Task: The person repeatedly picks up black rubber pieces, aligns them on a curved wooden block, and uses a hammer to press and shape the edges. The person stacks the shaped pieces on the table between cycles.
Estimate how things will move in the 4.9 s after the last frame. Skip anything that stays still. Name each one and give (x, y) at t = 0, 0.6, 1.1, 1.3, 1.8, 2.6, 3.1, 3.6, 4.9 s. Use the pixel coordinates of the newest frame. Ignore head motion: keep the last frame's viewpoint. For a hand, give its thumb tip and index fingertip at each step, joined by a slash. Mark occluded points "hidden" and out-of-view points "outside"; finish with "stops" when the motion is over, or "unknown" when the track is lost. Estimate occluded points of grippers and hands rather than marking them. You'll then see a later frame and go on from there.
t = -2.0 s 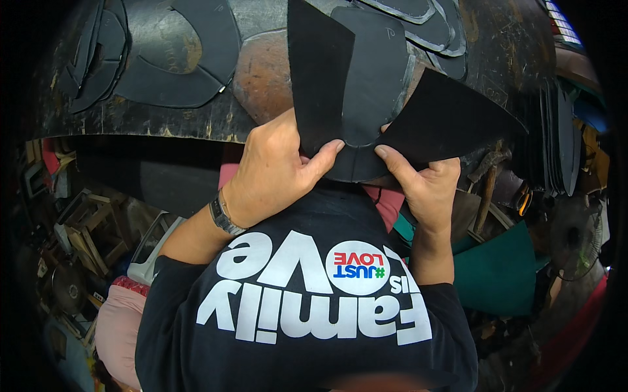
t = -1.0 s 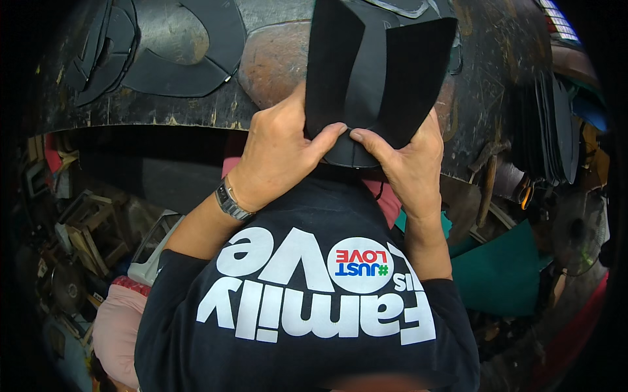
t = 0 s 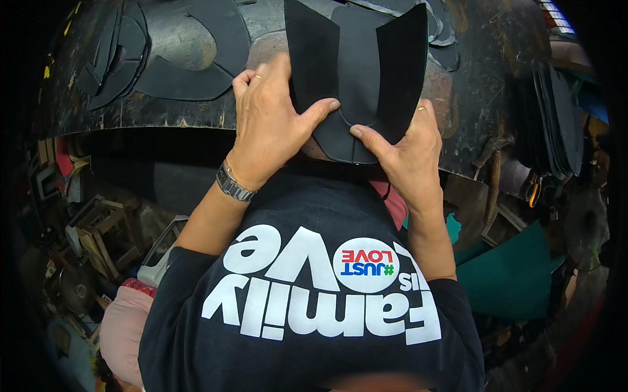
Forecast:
black rubber shoe upper with center panel: (357, 96) (364, 92) (365, 87) (361, 88) (359, 90) (363, 85) (379, 105) (369, 107) (356, 105)
left hand: (332, 102)/(301, 53) (331, 146)/(366, 127) (357, 158)/(382, 119) (357, 175)/(386, 124) (348, 176)/(377, 127) (351, 165)/(382, 113) (387, 153)/(389, 68) (384, 88)/(391, 55) (357, 63)/(378, 24)
right hand: (356, 130)/(385, 104) (402, 130)/(413, 112) (407, 113)/(421, 98) (408, 107)/(424, 80) (416, 95)/(424, 91) (412, 81)/(420, 92) (411, 82)/(415, 82) (412, 83)/(437, 53) (394, 142)/(382, 112)

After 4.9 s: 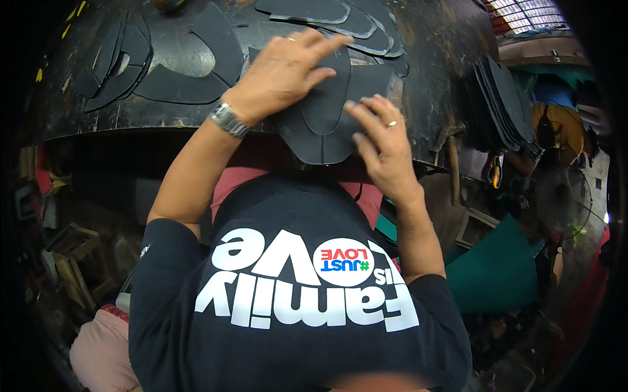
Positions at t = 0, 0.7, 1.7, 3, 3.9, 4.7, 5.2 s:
black rubber shoe upper with center panel: (326, 108) (302, 103) (307, 130) (311, 136) (320, 119) (294, 116) (290, 112)
left hand: (325, 75)/(341, 43) (267, 94)/(274, 46) (271, 101)/(265, 95) (284, 105)/(277, 92) (308, 68)/(289, 57) (274, 126)/(254, 82) (274, 137)/(257, 85)
right hand: (359, 136)/(347, 110) (296, 67)/(301, 30) (315, 82)/(337, 74) (317, 90)/(337, 82) (332, 67)/(347, 58) (296, 120)/(297, 79) (286, 112)/(298, 79)

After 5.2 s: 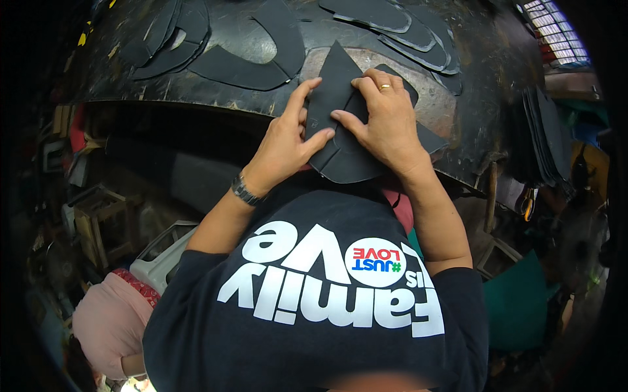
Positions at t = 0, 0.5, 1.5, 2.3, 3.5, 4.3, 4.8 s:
black rubber shoe upper with center panel: (345, 113) (373, 108) (363, 96) (380, 101) (376, 95) (372, 100) (370, 98)
hammer with wooden handle: (493, 176) (493, 176) (493, 176) hidden (420, 115) (382, 58) (382, 56)
left hand: (326, 135)/(317, 82) (342, 102)/(344, 60) (342, 123)/(342, 98) (345, 166)/(354, 136) (346, 153)/(350, 140) (350, 153)/(361, 138) (352, 155)/(357, 140)
right hand: (342, 112)/(357, 82) (363, 85)/(371, 65) (362, 97)/(373, 61) (470, 168)/(489, 148) (404, 145)/(412, 104) (384, 85)/(384, 61) (390, 78)/(393, 53)

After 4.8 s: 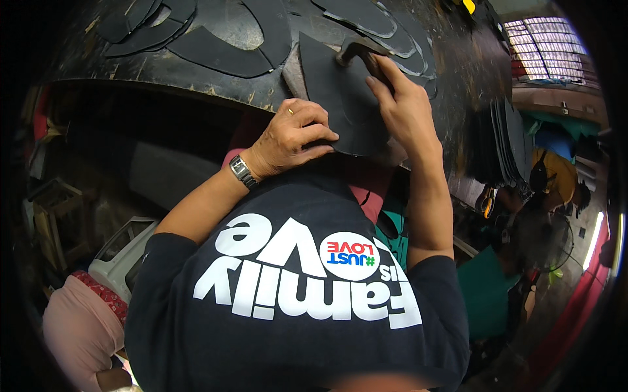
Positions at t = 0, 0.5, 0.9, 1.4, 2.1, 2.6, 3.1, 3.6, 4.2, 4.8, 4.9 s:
black rubber shoe upper with center panel: (348, 96) (357, 92) (357, 96) (356, 92) (355, 98) (354, 99) (355, 100) (354, 104) (358, 101) (366, 101) (366, 100)
hammer with wooden handle: (365, 57) (400, 126) (386, 144) (403, 125) (395, 128) (435, 115) (422, 89) (429, 98) (409, 133) (376, 152) (396, 150)
left hand: (325, 150)/(333, 136) (323, 149)/(327, 137) (323, 149)/(327, 137) (338, 156)/(358, 136) (313, 158)/(349, 138) (325, 162)/(363, 128) (319, 163)/(353, 138) (309, 153)/(328, 140) (314, 151)/(330, 140) (324, 155)/(328, 142) (325, 154)/(330, 142)
right hand: (372, 79)/(378, 55) (389, 150)/(394, 124) (379, 168)/(384, 142) (400, 150)/(406, 131) (391, 151)/(397, 126) (412, 136)/(420, 115) (414, 106)/(425, 87) (417, 115)/(427, 96) (397, 152)/(407, 129) (372, 173)/(379, 141) (385, 176)/(399, 145)

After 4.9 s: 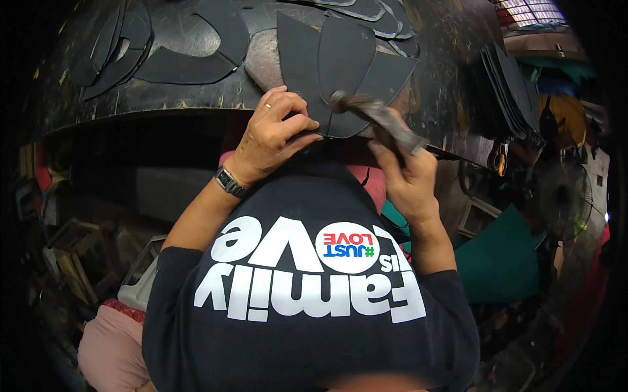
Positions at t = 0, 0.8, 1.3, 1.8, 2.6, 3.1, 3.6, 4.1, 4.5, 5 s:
black rubber shoe upper with center panel: (341, 73) (342, 61) (332, 71) (339, 64) (340, 72) (376, 74) (513, 82) (511, 83) (517, 85) (517, 85)
hammer with wooden handle: (379, 120) (343, 85) (347, 13) (353, 93) (445, 89) (447, 110) stops
left hand: (311, 139)/(312, 125) (316, 140)/(315, 125) (317, 136)/(313, 124) (317, 137)/(313, 124) (315, 132)/(334, 113) (343, 148)/(359, 139) (310, 110)/(319, 99) (313, 110)/(321, 100) stops
right hand: (376, 149)/(383, 113) (344, 108)/(344, 70) (348, 32)/(354, 8) (357, 117)/(358, 96) (441, 98)/(453, 89) (418, 100)/(445, 64) (546, 109)/(552, 97) (535, 110)/(534, 104) (438, 44)/(440, 30) (347, 4)/outside

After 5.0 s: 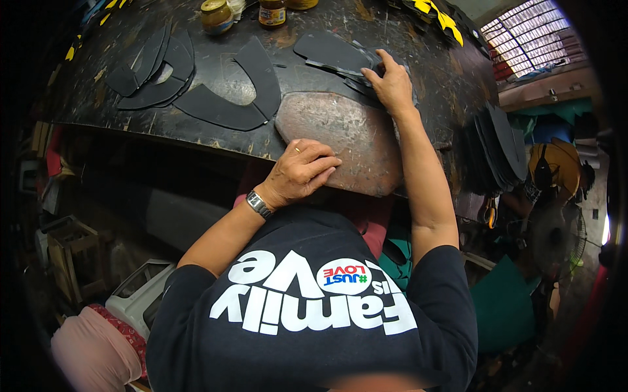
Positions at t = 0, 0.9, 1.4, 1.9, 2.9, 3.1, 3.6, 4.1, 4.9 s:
U-shaped black rubber piece: (246, 116) (246, 116) (263, 98) (261, 105) (355, 198) (348, 210) (349, 180) stops
tongue-shaped black rubber piece: (332, 52) (335, 49) (329, 54) (326, 57) (356, 131) stops
left hand: (328, 171)/(336, 161) (333, 169)/(340, 160) (277, 112)/(262, 88) (270, 114)/(264, 93) (336, 189)/(338, 178) (325, 197)/(316, 190) (332, 169)/(325, 156) (333, 171)/(321, 158) (332, 170)/(326, 154)
right hand: (363, 71)/(378, 51) (363, 65)/(368, 48) (350, 72)/(362, 47) (353, 73)/(361, 46) (375, 187)/(371, 171) (372, 195)/(367, 179) (365, 174)/(369, 159) (363, 176)/(367, 158) (361, 176)/(366, 164)

